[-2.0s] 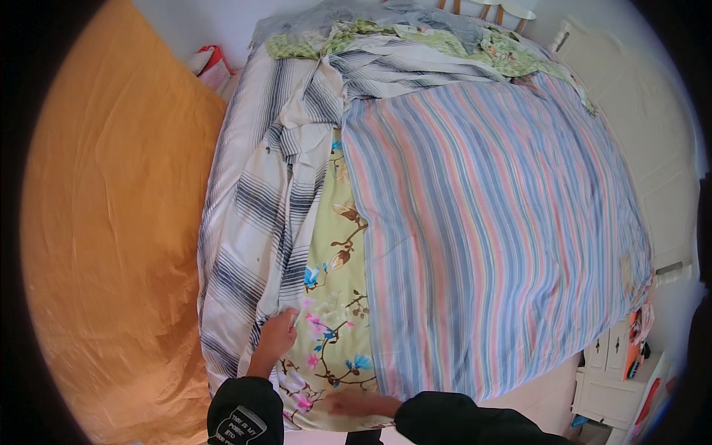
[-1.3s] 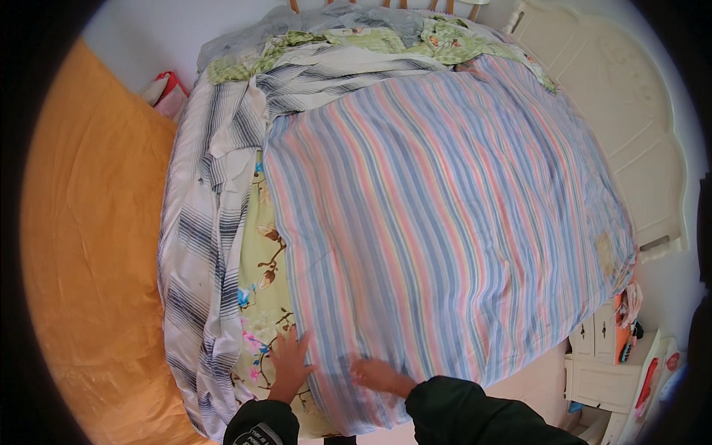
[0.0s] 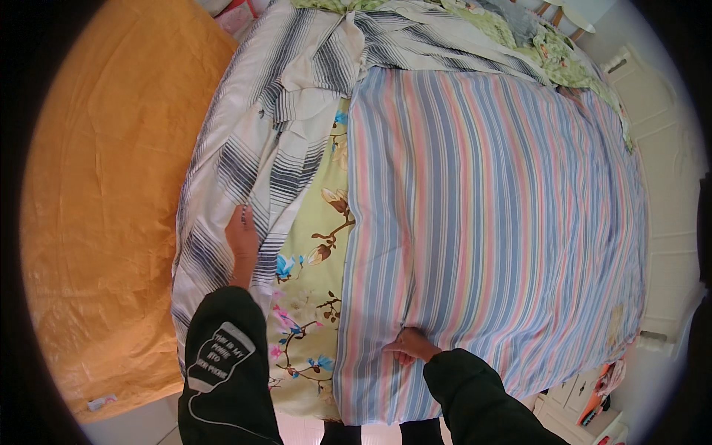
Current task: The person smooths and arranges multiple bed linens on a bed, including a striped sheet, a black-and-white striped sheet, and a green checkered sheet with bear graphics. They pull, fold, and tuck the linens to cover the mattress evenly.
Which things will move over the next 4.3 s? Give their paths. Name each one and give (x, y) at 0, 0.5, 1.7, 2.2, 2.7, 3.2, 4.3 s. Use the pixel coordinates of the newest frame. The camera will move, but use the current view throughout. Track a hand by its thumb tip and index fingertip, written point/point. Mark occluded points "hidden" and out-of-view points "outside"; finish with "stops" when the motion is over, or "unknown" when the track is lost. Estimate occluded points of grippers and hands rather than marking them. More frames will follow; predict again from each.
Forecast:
black-and-white striped sheet: (289, 122) (289, 118) (346, 66) (524, 340) (431, 264) (413, 270) (551, 366)
left hand: (251, 212)/(249, 214) (292, 178)/(286, 157) (346, 25)/(341, 6) outside outside outside unknown
right hand: (383, 348)/(398, 356) (384, 350)/(397, 357) (378, 344)/(392, 352) (495, 286)/(468, 270) (537, 227)/(537, 231) (501, 234)/(512, 226) (688, 322)/(690, 306)

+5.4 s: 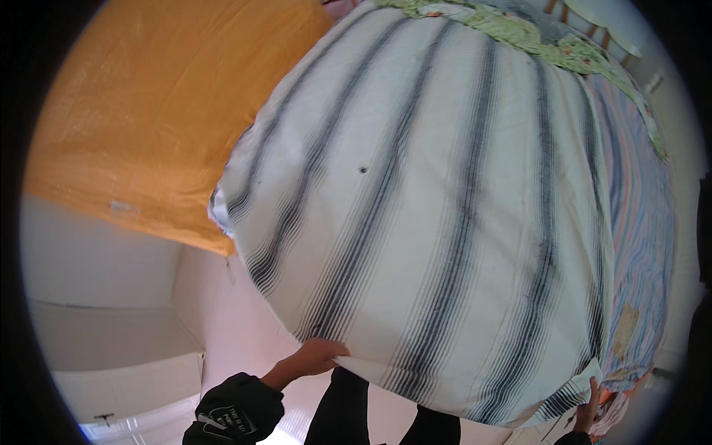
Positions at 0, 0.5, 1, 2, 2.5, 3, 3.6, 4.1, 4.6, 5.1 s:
black-and-white striped sheet: (423, 200) (408, 206) (379, 199) (336, 186) (296, 181) (327, 172) (447, 188) (447, 188) (485, 210) (446, 237)
left hand: (340, 360)/(346, 356) (356, 368)/(361, 367) (245, 266)/(251, 267) (191, 251)/(193, 254) (132, 253)/(139, 254) (137, 236)/(138, 237) (251, 210)/(247, 191) (386, 304)/(405, 273) (395, 313)/(406, 293) (352, 322)/(355, 329)
right hand: (588, 387)/(595, 376) (591, 399)/(588, 395) (525, 386)/(509, 382) (475, 362)/(476, 350) (477, 368)/(477, 359) (499, 367)/(482, 364) (532, 390)/(523, 387) (583, 347)/(585, 343) (562, 366)/(563, 366) (588, 388)/(583, 382)

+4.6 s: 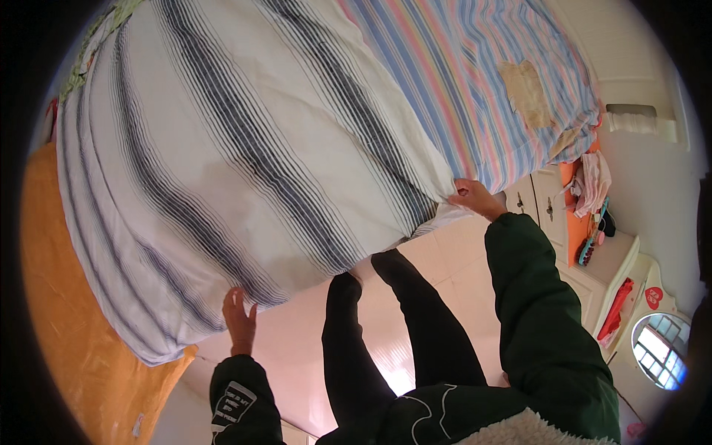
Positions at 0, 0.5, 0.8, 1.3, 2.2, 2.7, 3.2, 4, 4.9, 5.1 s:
black-and-white striped sheet: (234, 150) (236, 198) (209, 148) (199, 152) (213, 143) (220, 138) (210, 130) stops
left hand: (256, 307)/(243, 291) (259, 326)/(272, 320) (255, 334)/(270, 313) (242, 343)/(247, 332) (244, 342)/(253, 344) (287, 266)/(276, 272) (311, 250)/(293, 251) (310, 259)/(294, 260) (308, 270)/(300, 271) (275, 215)/(272, 228)
right hand: (449, 196)/(452, 193) (504, 200)/(493, 193) (508, 231)/(496, 217) (516, 243)/(504, 223) (464, 221)/(472, 215) (474, 224)/(483, 222) (420, 173)/(428, 170) (408, 142)/(411, 129) (402, 151)/(417, 143) (405, 154)/(423, 145)

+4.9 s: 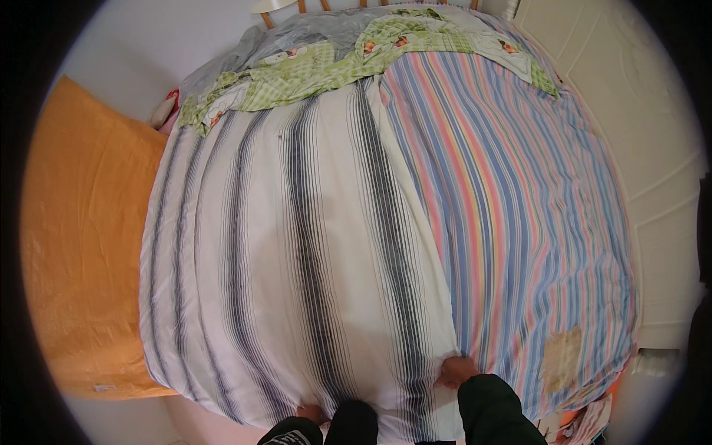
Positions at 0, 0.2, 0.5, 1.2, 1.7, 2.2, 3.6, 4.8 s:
black-and-white striped sheet: (295, 245) (295, 245) (295, 245) (295, 245) (295, 245) (293, 198) (284, 159) (295, 180)
left hand: (327, 420)/(320, 416) (323, 390)/(316, 395) (276, 219)/(268, 198) (285, 190)/(272, 178) (289, 194)/(275, 181) (290, 200)/(276, 185) (293, 209)/(277, 192) (292, 212)/(278, 195)
right hand: (437, 386)/(451, 383) (438, 388)/(455, 386) (437, 389)/(454, 389) (439, 394)/(452, 395) (426, 321)/(428, 322) (383, 118)/(393, 119) (365, 19)/(362, 6) (401, 90)/(397, 93)

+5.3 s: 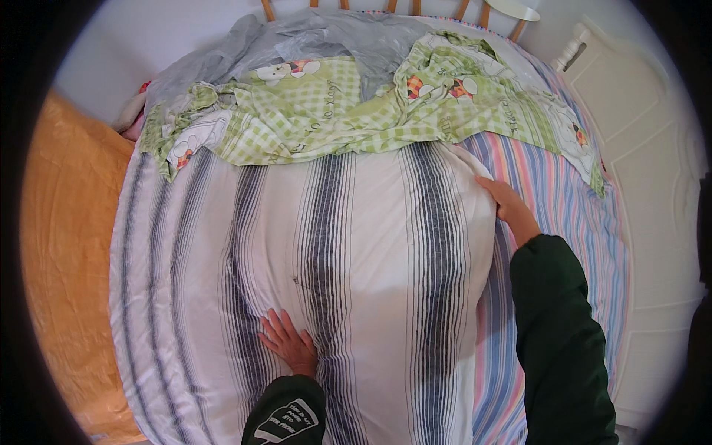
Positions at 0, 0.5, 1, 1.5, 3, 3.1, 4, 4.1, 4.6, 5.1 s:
black-and-white striped sheet: (300, 278) (305, 280) (304, 286) (304, 284) (311, 341) stops
green checkered bear sheet: (373, 120) (373, 120) (373, 120) (373, 120) (351, 121) (349, 121) (422, 260) (398, 279) (407, 351) (451, 368)
right hand: (476, 177)/(471, 182) (479, 144)/(477, 146) (462, 158)/(468, 152) (438, 141)/(444, 139) (398, 131)/(397, 128) (404, 120)/(402, 119) (447, 390)/(441, 355) (445, 392)/(439, 368) (473, 366)/(458, 351) (587, 388)/(579, 376)

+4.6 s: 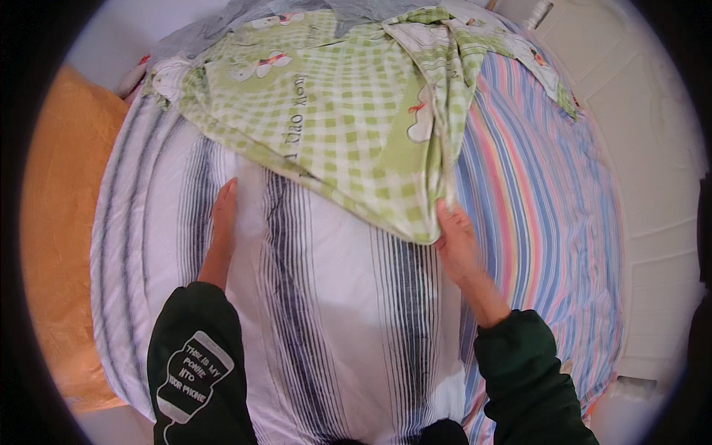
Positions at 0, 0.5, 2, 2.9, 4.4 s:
green checkered bear sheet: (345, 106) (383, 114) (324, 164) (333, 181) (336, 151)
left hand: (233, 186)/(232, 177) (234, 162)/(261, 155) (197, 275)/(202, 266) (189, 269)/(194, 263) (123, 182)/(130, 178)
right hand: (443, 199)/(424, 191) (602, 247)/(586, 222) (545, 272)/(534, 266) (453, 347)/(448, 356) (419, 367)/(432, 379)

